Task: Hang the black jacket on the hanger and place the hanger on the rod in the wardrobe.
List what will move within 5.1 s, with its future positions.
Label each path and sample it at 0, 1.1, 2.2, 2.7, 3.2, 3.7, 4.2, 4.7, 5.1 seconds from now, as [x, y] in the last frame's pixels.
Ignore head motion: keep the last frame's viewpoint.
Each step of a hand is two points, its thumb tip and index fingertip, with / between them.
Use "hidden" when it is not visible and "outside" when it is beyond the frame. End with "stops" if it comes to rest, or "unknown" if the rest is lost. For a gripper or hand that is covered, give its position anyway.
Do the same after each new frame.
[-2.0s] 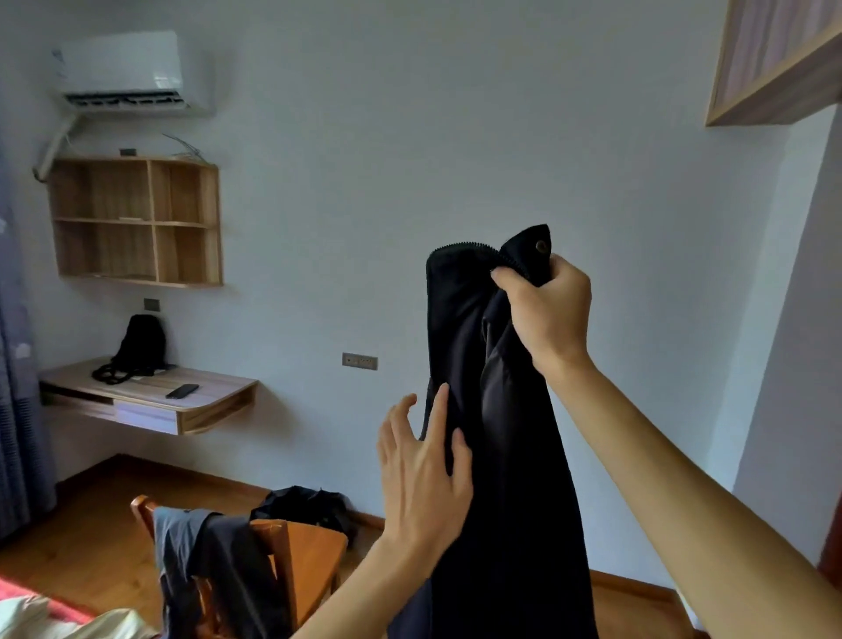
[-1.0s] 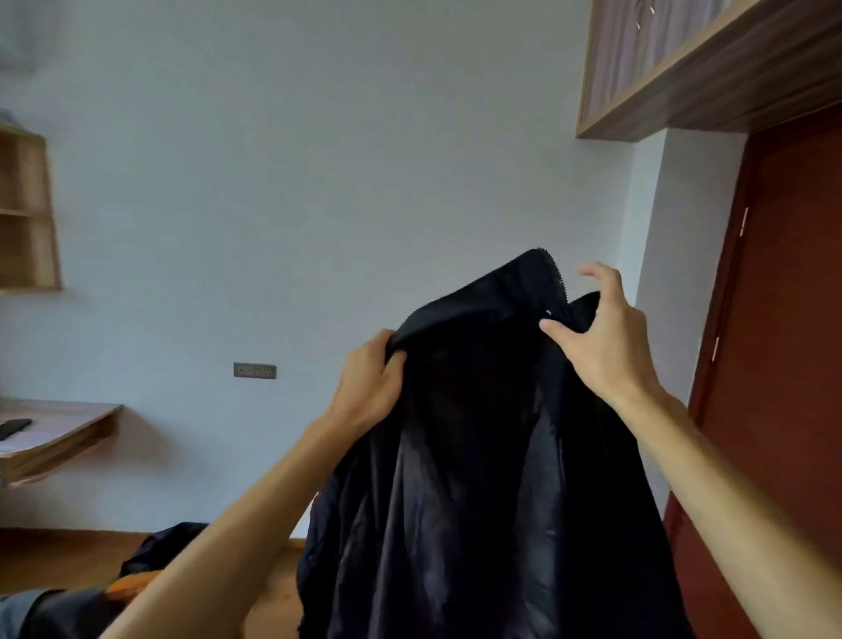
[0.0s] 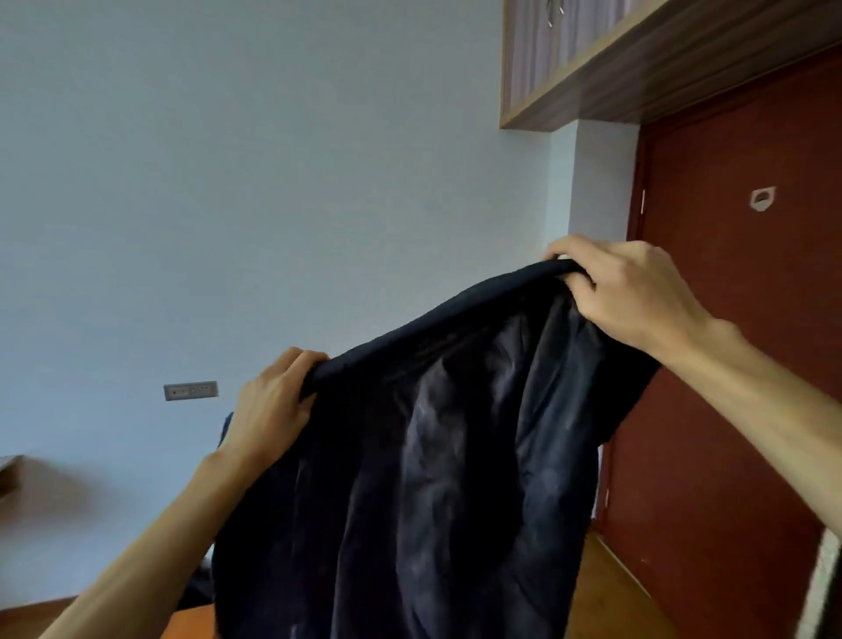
black jacket: [428, 474] outside outside outside outside outside outside outside hidden
left hand: [317, 390]/[330, 360] outside outside unknown
right hand: [565, 269]/[549, 259] outside unknown

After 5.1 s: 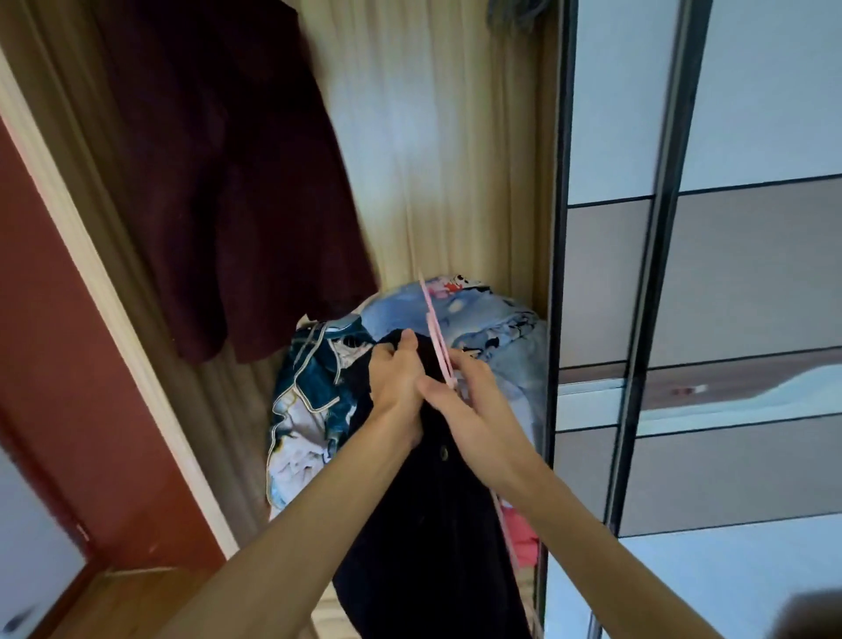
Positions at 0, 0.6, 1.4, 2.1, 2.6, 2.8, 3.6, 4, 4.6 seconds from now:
black jacket: [428, 520] outside outside outside outside outside outside outside outside
pink hanger: [450, 375] [690, 600] outside outside outside outside outside outside outside
left hand: [407, 336]/[421, 348] [483, 509]/[476, 498] [666, 558]/[646, 554] outside outside outside outside/[683, 592] outside/[687, 612] outside/[635, 618]
right hand: [411, 384]/[417, 356] [660, 565]/[640, 528] outside outside outside outside/[775, 637] outside outside outside

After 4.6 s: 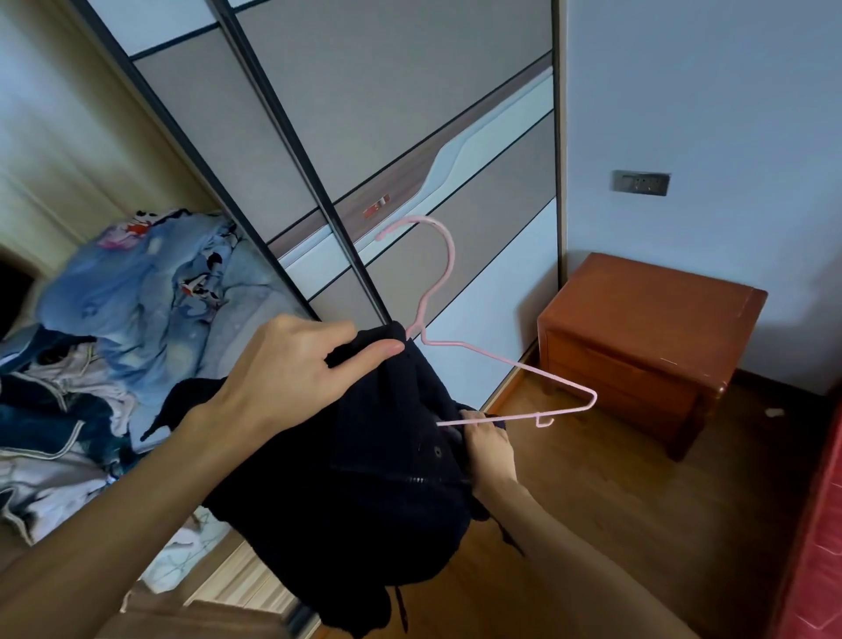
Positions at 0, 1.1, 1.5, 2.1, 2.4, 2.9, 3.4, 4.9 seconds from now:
black jacket: [355, 487] [402, 506] [377, 493] [333, 470] [264, 417] [75, 276] outside outside
pink hanger: [428, 375] [314, 422] [335, 372] [204, 350] [77, 261] outside outside outside
left hand: [389, 340]/[315, 365] [269, 389]/[204, 422] [325, 350]/[248, 400] [206, 317]/[125, 386] [109, 257]/[102, 302] outside outside outside
right hand: [463, 454]/[455, 419] [539, 395]/[551, 376] [408, 336]/[433, 347] [323, 322]/[327, 340] [170, 224]/[207, 296] outside outside outside

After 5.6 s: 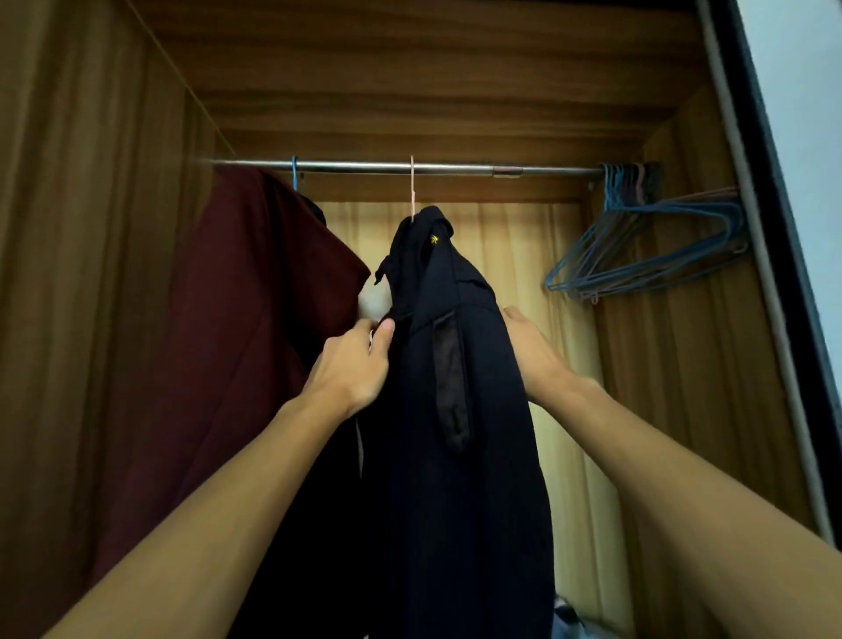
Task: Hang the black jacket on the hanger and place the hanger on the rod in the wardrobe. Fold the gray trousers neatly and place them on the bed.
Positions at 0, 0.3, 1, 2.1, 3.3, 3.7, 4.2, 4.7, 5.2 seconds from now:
black jacket: [454, 448] [450, 522] [450, 522] hidden hidden hidden hidden hidden hidden
left hand: [388, 319]/[380, 326] [383, 423]/[356, 389] unknown
right hand: [485, 344]/[487, 341] [522, 417]/[524, 383] unknown

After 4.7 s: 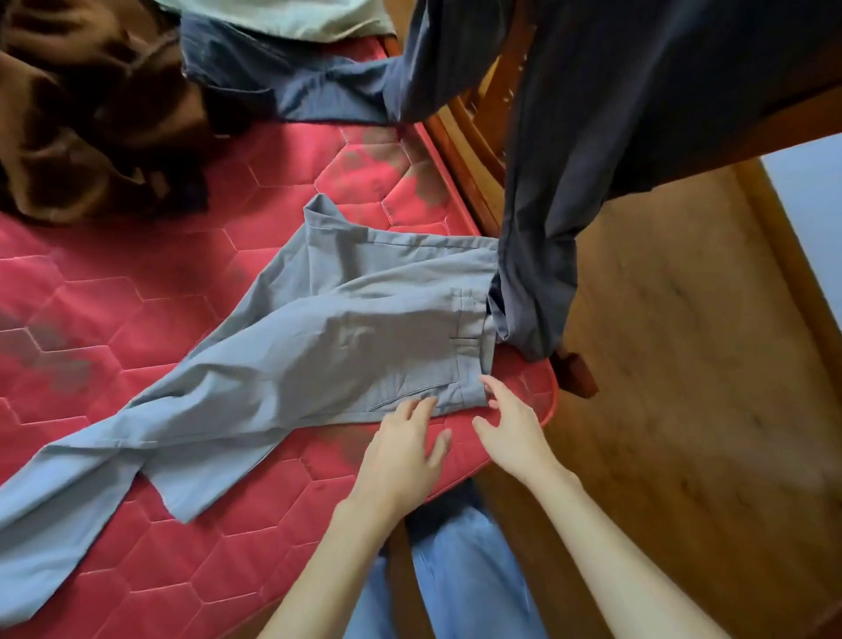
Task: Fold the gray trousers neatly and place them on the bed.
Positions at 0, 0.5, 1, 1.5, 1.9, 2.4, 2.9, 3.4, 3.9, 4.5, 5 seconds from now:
light gray trousers: [296, 362] [307, 355] [145, 392] outside hidden hidden hidden hidden hidden hidden hidden
left hand: [447, 428]/[433, 391] [451, 436]/[440, 353] [147, 476]/[278, 275] unknown
right hand: [478, 419]/[483, 376] [446, 373]/[463, 390] [484, 384]/[457, 340] [339, 344]/[546, 50] unknown

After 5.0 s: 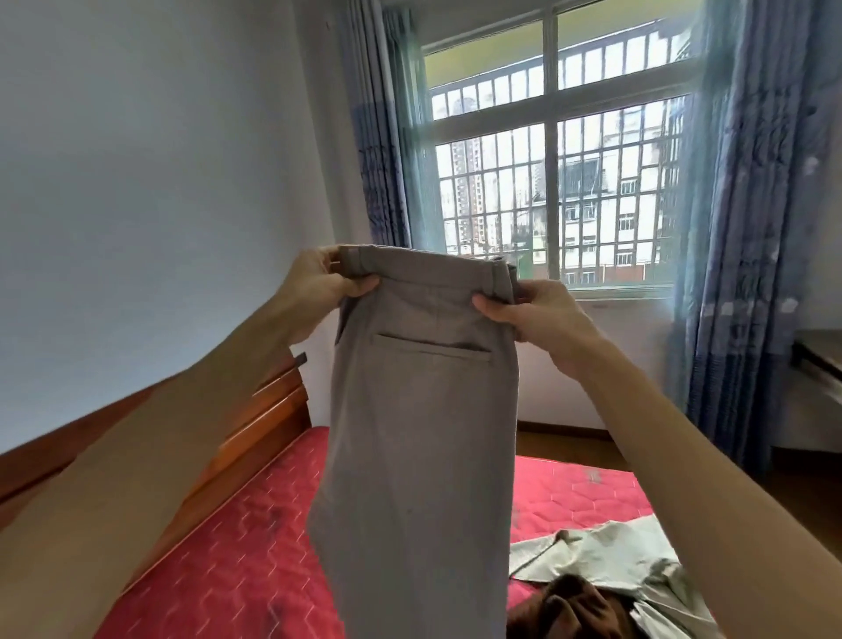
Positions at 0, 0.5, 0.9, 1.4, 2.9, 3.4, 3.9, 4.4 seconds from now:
light gray trousers: [421, 468] [291, 430] [244, 403] [268, 400] [218, 565] outside outside outside
left hand: [376, 284]/[373, 256] [267, 339]/[262, 323] [249, 326]/[184, 285] [263, 344]/[190, 285] [192, 541]/[196, 525] outside outside outside
right hand: [472, 303]/[477, 295] [305, 309]/[311, 312] [270, 289]/[276, 304] [276, 290]/[288, 305] [275, 526]/[270, 514] outside outside outside

